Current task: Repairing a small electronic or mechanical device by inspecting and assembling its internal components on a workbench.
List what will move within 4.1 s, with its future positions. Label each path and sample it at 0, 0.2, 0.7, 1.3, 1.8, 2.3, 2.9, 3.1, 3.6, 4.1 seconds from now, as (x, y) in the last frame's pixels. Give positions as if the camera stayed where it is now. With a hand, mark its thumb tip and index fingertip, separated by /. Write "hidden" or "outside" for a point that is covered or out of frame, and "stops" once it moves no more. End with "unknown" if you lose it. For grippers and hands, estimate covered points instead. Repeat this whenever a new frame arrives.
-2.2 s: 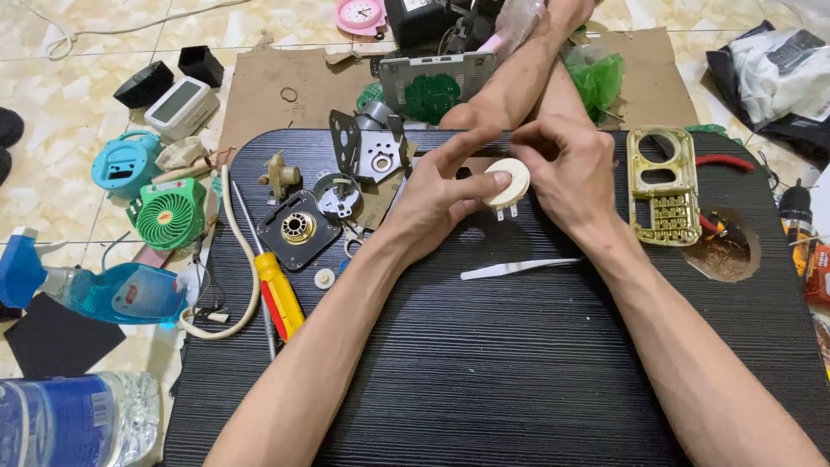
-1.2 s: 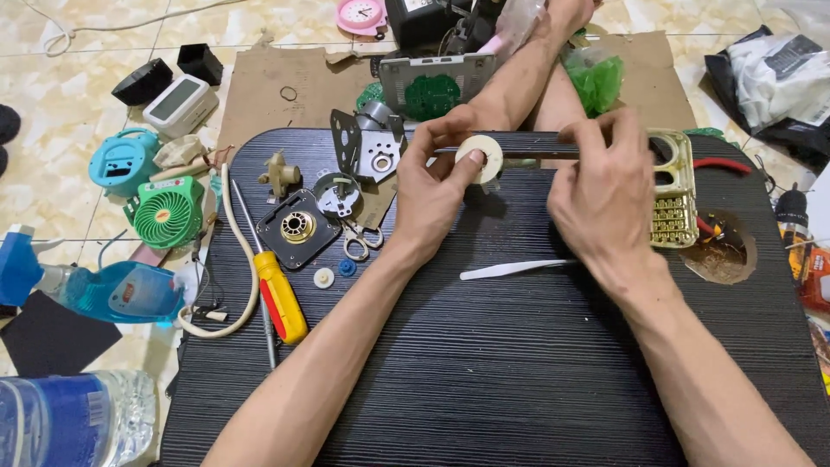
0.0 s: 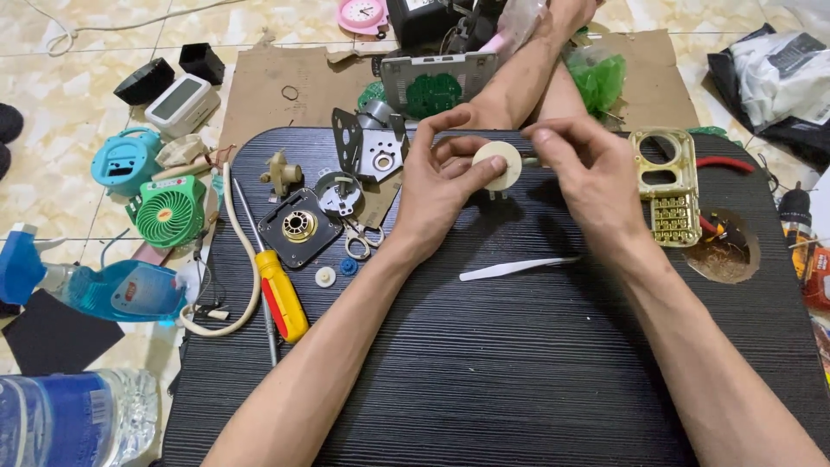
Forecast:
cream plastic coil bobbin: (497, 166) (498, 174) (498, 176) (475, 164) (479, 169) (485, 170) (477, 171) (489, 171) (486, 177) (482, 156)
left hand: (497, 163)/(462, 114) (507, 176)/(475, 122) (519, 176)/(498, 137) (493, 163)/(467, 124) (501, 169)/(475, 129) (501, 167)/(478, 130) (496, 169)/(474, 130) (501, 173)/(482, 133) (500, 172)/(484, 129) (482, 168)/(468, 128)
right hand: (536, 136)/(524, 132) (509, 156)/(509, 145) (563, 119)/(549, 135) (594, 93)/(593, 105) (597, 87)/(574, 107) (518, 145)/(523, 149) (511, 186)/(514, 153) (522, 137)/(530, 142) (559, 122)/(552, 129) (592, 90)/(583, 105)

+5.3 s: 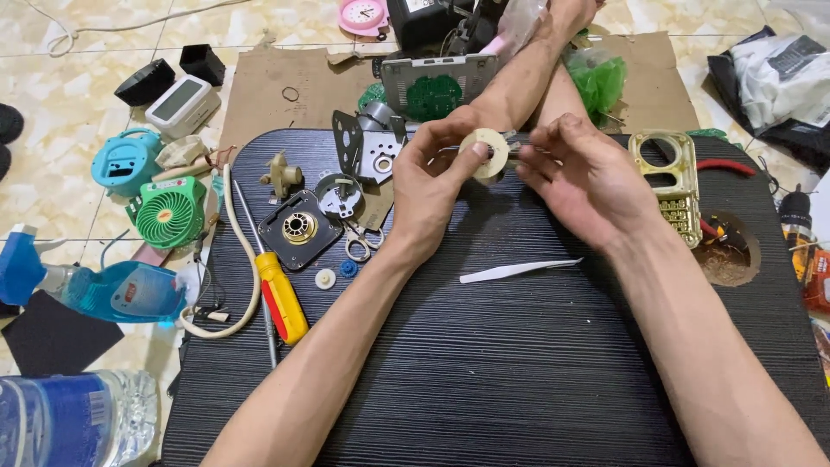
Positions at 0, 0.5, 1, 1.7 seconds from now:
cream plastic coil bobbin: (484, 153) (473, 148) (475, 152) (473, 176)
left hand: (482, 149)/(469, 128) (474, 136)/(458, 112) (478, 137)/(458, 113) (465, 152)/(471, 134)
right hand: (572, 117)/(555, 127) (548, 126)/(532, 139) (542, 137)/(537, 146) (564, 129)/(555, 121)

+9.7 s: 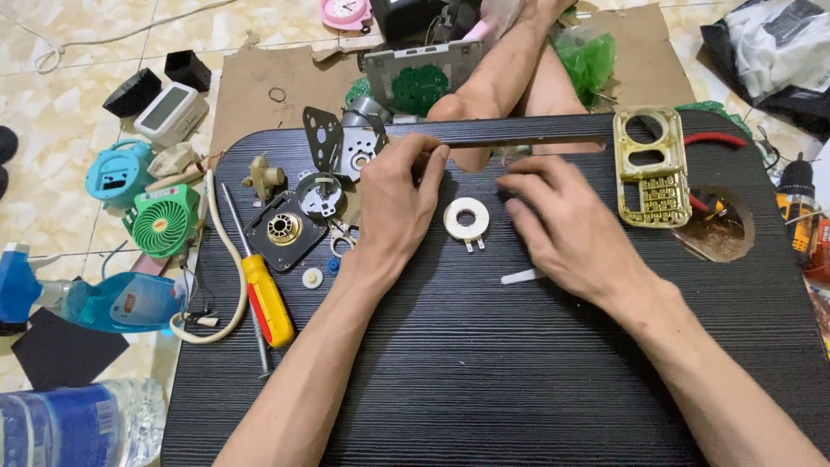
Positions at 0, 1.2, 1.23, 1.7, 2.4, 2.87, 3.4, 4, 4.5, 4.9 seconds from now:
cream plastic coil bobbin: (466, 219) (476, 152) (477, 152) (469, 144) (454, 148) (464, 153) (469, 145) (478, 152) (490, 158) (488, 159)
silver curved tweezers: (547, 271) (641, 254) stops
left hand: (443, 153)/(448, 146) (496, 149)/(481, 120) (497, 148)/(482, 120) (463, 123)/(464, 115) (466, 122)/(466, 133) (474, 125)/(478, 138) (468, 130)/(474, 131) (495, 148)/(486, 145) (506, 154)/(495, 152) (508, 157)/(495, 156)
right hand: (512, 202)/(499, 183) (531, 159)/(526, 139) (533, 151)/(528, 130) (533, 151)/(521, 147) (495, 168)/(509, 139) (488, 154)/(496, 144) (532, 135)/(523, 142) (541, 137)/(538, 135) (524, 146)/(528, 136) (523, 147)/(523, 137)

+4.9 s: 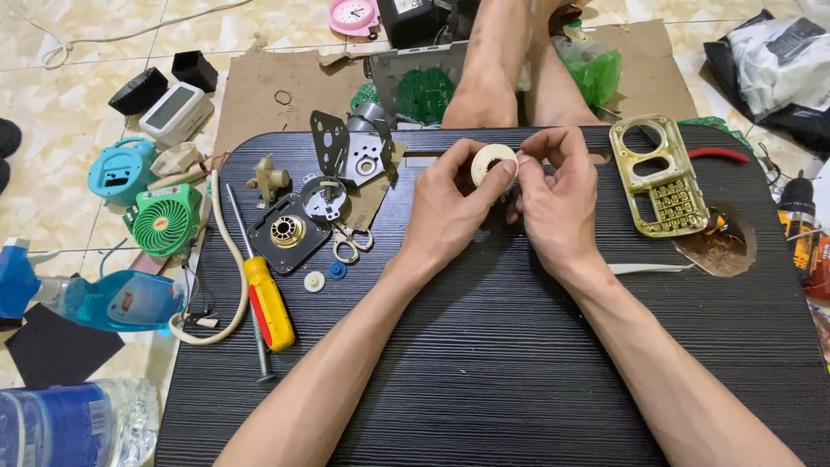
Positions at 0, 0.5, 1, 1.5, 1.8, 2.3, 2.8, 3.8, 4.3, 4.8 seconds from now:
cream plastic coil bobbin: (494, 167) (498, 169) (502, 169) (502, 171) (493, 162) (492, 165) (485, 167) (483, 167) (485, 182) (464, 171)
left hand: (514, 166)/(500, 164) (518, 167)/(506, 165) (525, 171)/(515, 166) (521, 171)/(511, 167) (512, 162)/(501, 159) (502, 158)/(492, 167) (501, 158)/(485, 168) (505, 157)/(486, 163) (499, 192)/(490, 162) (481, 177)/(474, 148)
right hand: (528, 156)/(528, 146) (534, 158)/(532, 148) (538, 160)/(539, 148) (536, 159)/(536, 147) (537, 157)/(525, 148) (518, 158)/(527, 167) (525, 160)/(531, 168) (518, 155)/(506, 156) (576, 123)/(567, 116) (498, 193)/(490, 187)

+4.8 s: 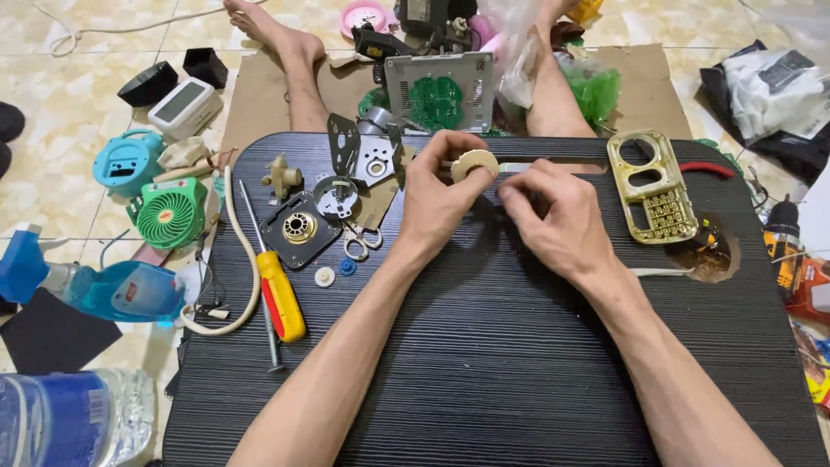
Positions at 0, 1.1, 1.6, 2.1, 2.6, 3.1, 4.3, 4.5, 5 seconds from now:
cream plastic coil bobbin: (475, 166) (485, 170) (484, 172) (486, 176) (493, 176) (493, 174) (500, 181) stops
left hand: (491, 172)/(485, 146) (498, 174)/(492, 156) (496, 178)/(493, 157) (500, 181)/(499, 159) (502, 185)/(505, 166) (503, 176)/(507, 160) (511, 182)/(505, 173) stops
right hand: (504, 188)/(498, 183) (523, 172)/(511, 174) (527, 172)/(512, 174) (527, 172)/(513, 175) (522, 164)/(511, 168) stops

